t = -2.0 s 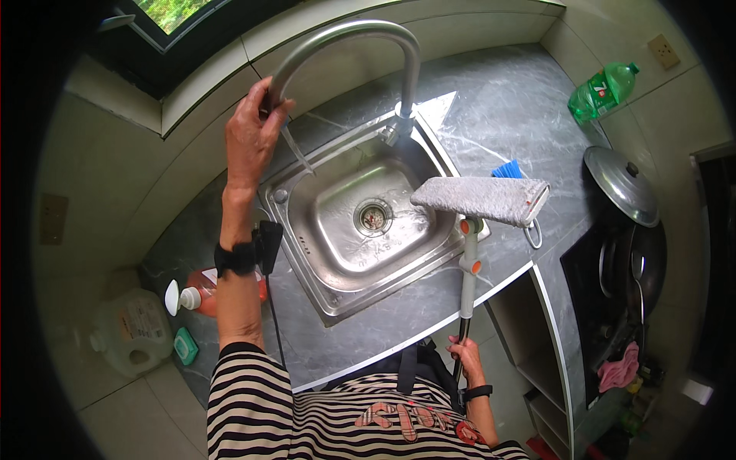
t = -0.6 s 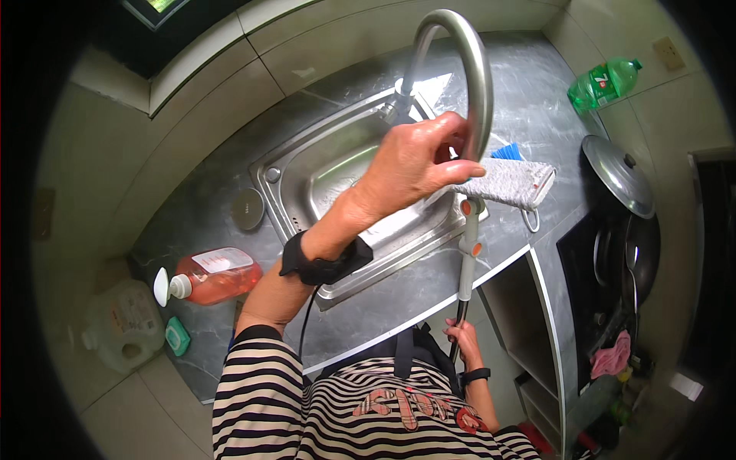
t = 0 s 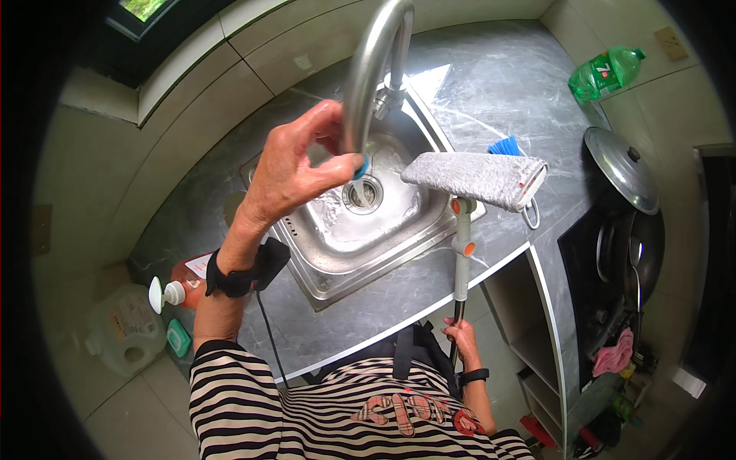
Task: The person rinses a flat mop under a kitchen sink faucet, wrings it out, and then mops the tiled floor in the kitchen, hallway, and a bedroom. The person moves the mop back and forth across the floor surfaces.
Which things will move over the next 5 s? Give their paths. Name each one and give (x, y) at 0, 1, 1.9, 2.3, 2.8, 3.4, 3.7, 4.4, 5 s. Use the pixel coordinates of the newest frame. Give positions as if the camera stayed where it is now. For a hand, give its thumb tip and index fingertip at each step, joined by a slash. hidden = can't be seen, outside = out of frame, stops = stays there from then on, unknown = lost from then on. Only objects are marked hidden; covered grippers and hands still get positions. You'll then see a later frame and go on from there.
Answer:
flat mop with grey pad and orange trim: (463, 219) (466, 216) (466, 223) (465, 227) (467, 226) (453, 209) (409, 207) (360, 239) (367, 231)
curved steel faucet spout: (381, 29) (334, 29) stops
round metal drain cover: (232, 207) (230, 213) (366, 195) (368, 193) (366, 195) (359, 197) stops
left hand: (355, 161)/(358, 133) (267, 191)/(233, 182) (370, 212)/(364, 183) (375, 218)/(366, 186) (360, 221)/(369, 195) (385, 175)/(387, 168) (343, 185)/(349, 178) (302, 150)/(321, 136) (328, 152)/(343, 145)

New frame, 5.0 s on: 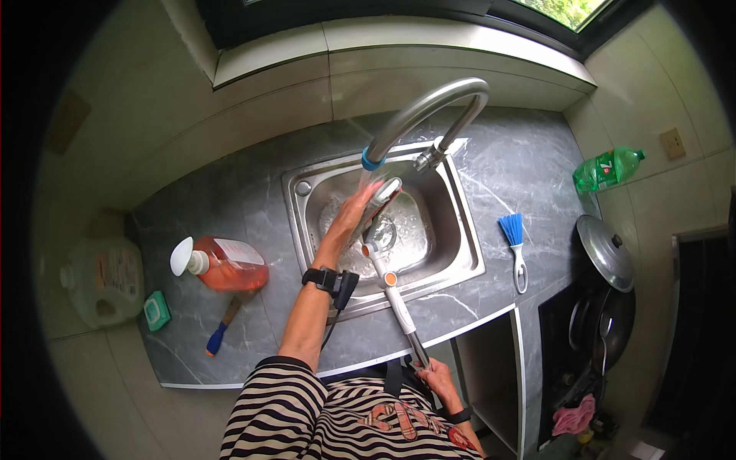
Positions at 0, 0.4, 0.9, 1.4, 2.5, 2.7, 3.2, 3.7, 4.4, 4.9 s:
flat mop with grey pad and orange trim: (381, 267) (385, 265) (393, 263) (393, 260) (397, 272) (396, 272) (405, 270) (429, 274) (411, 293) (409, 377)
left hand: (372, 187)/(381, 185) (349, 225)/(357, 226) (394, 189)/(405, 182) (354, 221)/(356, 225) (419, 194)/(422, 182) (380, 210)/(384, 206) (368, 223)/(364, 222) (430, 178)/(407, 152) (390, 213)/(396, 216) (418, 283)/(415, 270)
right hand: (416, 374)/(415, 365) (414, 370)/(411, 362) (422, 368)/(420, 359) (422, 372)/(419, 362) (427, 378)/(424, 367) (428, 377)/(423, 367) (420, 381)/(419, 369) (421, 384)/(422, 374) (412, 382)/(412, 372) (406, 401)/(408, 396)

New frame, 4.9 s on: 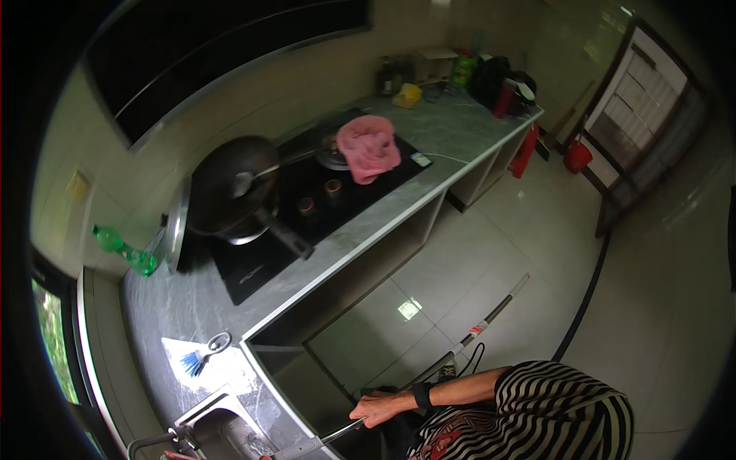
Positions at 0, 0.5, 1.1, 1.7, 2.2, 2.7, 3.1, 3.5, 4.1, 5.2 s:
flat mop with grey pad and orange trim: (339, 434) (427, 355) (542, 203) (543, 348) (575, 318) (582, 269) (580, 261) (592, 233) (601, 202) (616, 163)
left hand: (262, 441)/(261, 434) (344, 387)/(339, 379) (356, 362)/(352, 364) (474, 241)/(469, 238) (482, 240)/(474, 244) (504, 221)/(498, 228) (529, 179)/(523, 178) (553, 176)/(547, 169) (555, 167)/(545, 170) (598, 149)/(594, 149)
right hand: (370, 422)/(365, 419) (462, 351)/(462, 345) (542, 279)/(544, 281) (523, 379)/(522, 386) (555, 342)/(553, 346) (573, 292)/(570, 298) (570, 273)/(568, 280) (592, 243)/(591, 247) (609, 215)/(608, 220) (620, 175)/(620, 175)

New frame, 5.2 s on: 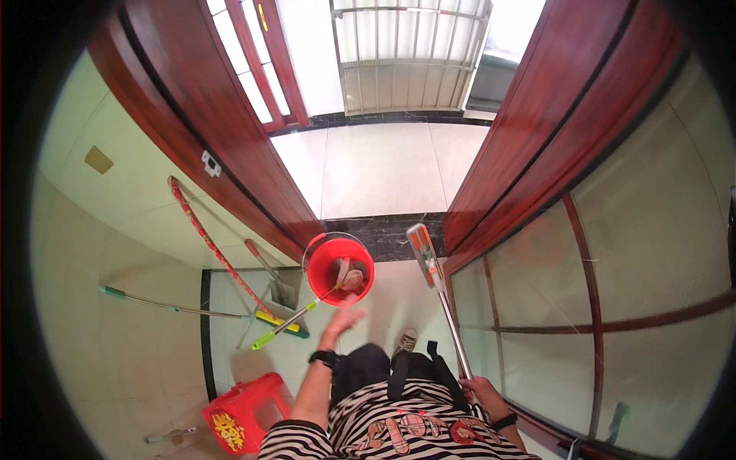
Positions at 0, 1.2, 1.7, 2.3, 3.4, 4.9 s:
flat mop with grey pad and orange trim: (439, 285) (409, 142) (370, 114) (301, 111) (214, 121) (124, 160)
left hand: (366, 311)/(359, 297) (276, 250)/(263, 269) (328, 191)/(325, 200) (290, 169)/(294, 178) (235, 165)/(241, 171) (135, 143)/(142, 144)
right hand: (462, 381)/(461, 383) (446, 163)/(445, 171) (410, 119)/(416, 123) (345, 103)/(347, 101) (244, 101)/(247, 100) (137, 138)/(138, 138)

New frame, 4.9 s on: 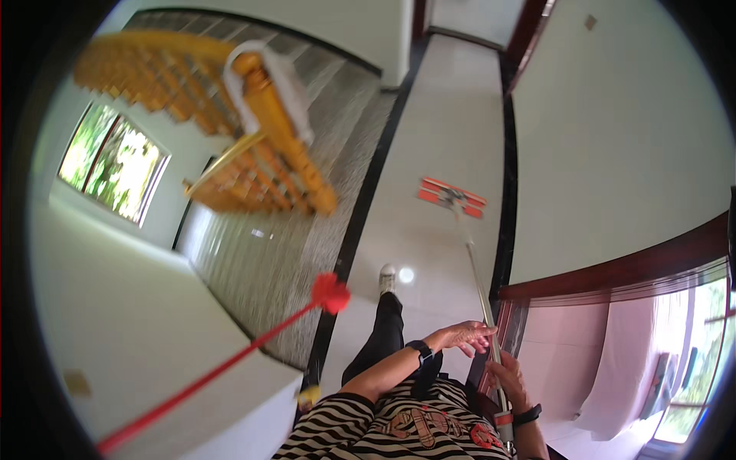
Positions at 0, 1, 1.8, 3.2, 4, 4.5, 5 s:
flat mop with grey pad and orange trim: (471, 253) (485, 123) (473, 30) outside outside outside outside
left hand: (493, 325)/(488, 333) (436, 158)/(439, 160) (450, 71)/(458, 78) (462, 24)/(463, 25) (430, 8)/(433, 9) (421, 8)/(421, 11) (409, 9)/(410, 12)
right hand: (488, 364)/(488, 361) (630, 95)/(630, 87) outside outside outside outside outside

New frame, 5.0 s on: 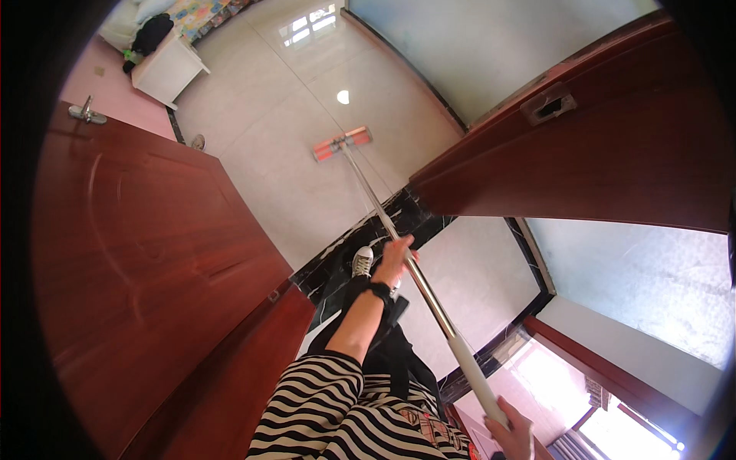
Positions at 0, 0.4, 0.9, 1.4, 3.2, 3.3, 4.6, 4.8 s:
flat mop with grey pad and orange trim: (393, 236) (441, 277) (398, 124) (410, 157) (444, 145) (441, 144) (289, 82) (269, 94)
left hand: (411, 235)/(410, 241) (450, 267)/(449, 270) (403, 141)/(404, 139) (423, 203)/(424, 196) (495, 213)/(493, 196) (493, 210)/(490, 194) (396, 109)/(380, 102) (372, 104)/(357, 105)
right hand: (495, 421)/(501, 400) (543, 448)/(552, 428) (464, 285)/(478, 266) (456, 336)/(469, 318) unknown

